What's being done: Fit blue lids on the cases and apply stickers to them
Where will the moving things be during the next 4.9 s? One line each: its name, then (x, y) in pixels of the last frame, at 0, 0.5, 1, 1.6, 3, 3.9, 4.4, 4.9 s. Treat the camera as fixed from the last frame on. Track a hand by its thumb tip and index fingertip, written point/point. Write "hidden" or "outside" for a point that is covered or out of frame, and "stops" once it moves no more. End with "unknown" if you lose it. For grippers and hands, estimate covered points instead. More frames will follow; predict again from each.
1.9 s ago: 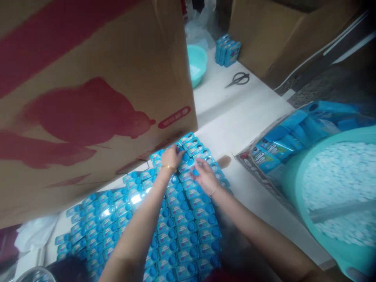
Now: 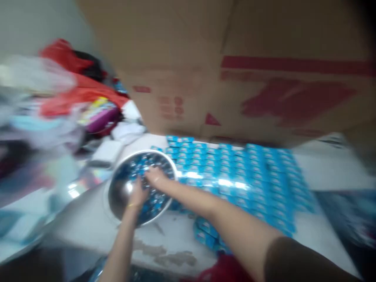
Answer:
handful of blue lids: (145, 179) (149, 174) (186, 204) (327, 211) (309, 169) (313, 172) (321, 171) (321, 172)
right hand: (147, 184)/(145, 180) (147, 165)/(150, 168) (183, 189)/(182, 201) (314, 192)/(308, 199) (306, 169)/(305, 162) (313, 171)/(314, 164) (320, 168)/(315, 167) (319, 168)/(317, 166)

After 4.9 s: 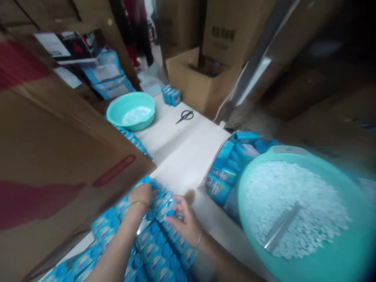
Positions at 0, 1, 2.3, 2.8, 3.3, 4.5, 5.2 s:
handful of blue lids: (175, 214) (189, 229) (196, 249) (200, 249) (205, 255) (210, 271) (220, 273)
left hand: (158, 191)/(153, 196) (167, 196)/(161, 201) (187, 231)/(187, 228) (178, 213)/(175, 216) (196, 234)/(192, 231) (204, 265)/(205, 268) (200, 237)/(193, 236)
right hand: (166, 221)/(172, 200) (186, 208)/(181, 213) (194, 225)/(186, 220) (202, 237)/(198, 238) (200, 242)/(200, 250) (208, 260)/(212, 258) (220, 255)/(213, 259)

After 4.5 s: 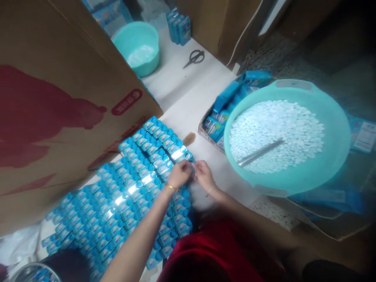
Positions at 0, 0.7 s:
left hand: (190, 168)/(191, 170) (190, 157)/(186, 157)
right hand: (192, 163)/(196, 166) (201, 162)/(197, 167)

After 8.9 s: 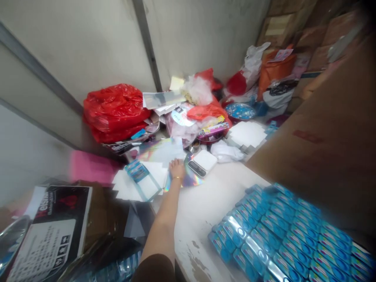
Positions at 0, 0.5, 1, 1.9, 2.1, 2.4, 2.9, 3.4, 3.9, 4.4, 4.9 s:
holographic sticker sheet: (167, 154) (171, 140) (275, 200) hidden hidden hidden hidden hidden hidden hidden hidden
left hand: (181, 165)/(178, 159) (180, 153)/(179, 146) outside/(328, 256) unknown

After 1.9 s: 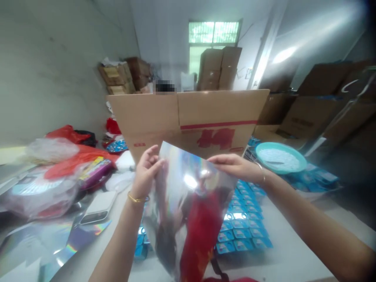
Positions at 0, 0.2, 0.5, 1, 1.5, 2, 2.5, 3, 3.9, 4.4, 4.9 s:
holographic sticker sheet: (187, 211) (229, 195) (273, 183) (279, 227) (268, 204) (263, 207) (274, 201) (250, 201) (238, 202) stops
left hand: (165, 161)/(158, 146) (206, 153)/(197, 135) (260, 170)/(243, 154) (327, 219)/(320, 229) (255, 181)/(246, 173) (259, 171)/(259, 169) (267, 164)/(263, 168) (233, 164)/(230, 168) (239, 170)/(238, 173) (242, 168)/(241, 169) (244, 171)/(244, 172)
right hand: (213, 167)/(204, 165) (262, 159)/(245, 159) (324, 156)/(300, 158) (334, 210)/(310, 182) (308, 180)/(296, 182) (264, 172)/(260, 162) (275, 164)/(272, 167) (249, 165)/(248, 168) (243, 170)/(244, 174) (244, 165)/(248, 171) (242, 166)/(246, 173)

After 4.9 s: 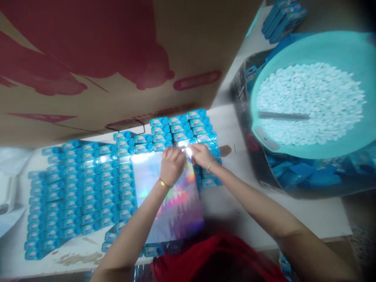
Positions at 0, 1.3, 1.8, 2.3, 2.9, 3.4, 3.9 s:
holographic sticker sheet: (168, 196) (163, 179) (163, 179) (163, 179) (163, 179) (169, 195) (168, 195)
small holographic sticker: (187, 151) (201, 122) (202, 110) (199, 112) (197, 114) stops
left hand: (185, 157)/(188, 154) (193, 121)/(190, 124) (193, 111)/(193, 114) (191, 115)/(195, 110) (188, 131)/(189, 128) (180, 149)/(182, 148) (183, 167)/(185, 165)
right hand: (186, 144)/(192, 156) (212, 118)/(214, 114) (211, 109)/(218, 93) (210, 112)/(206, 108) (219, 119)/(215, 115) (188, 146)/(188, 153) (189, 146)/(189, 153)

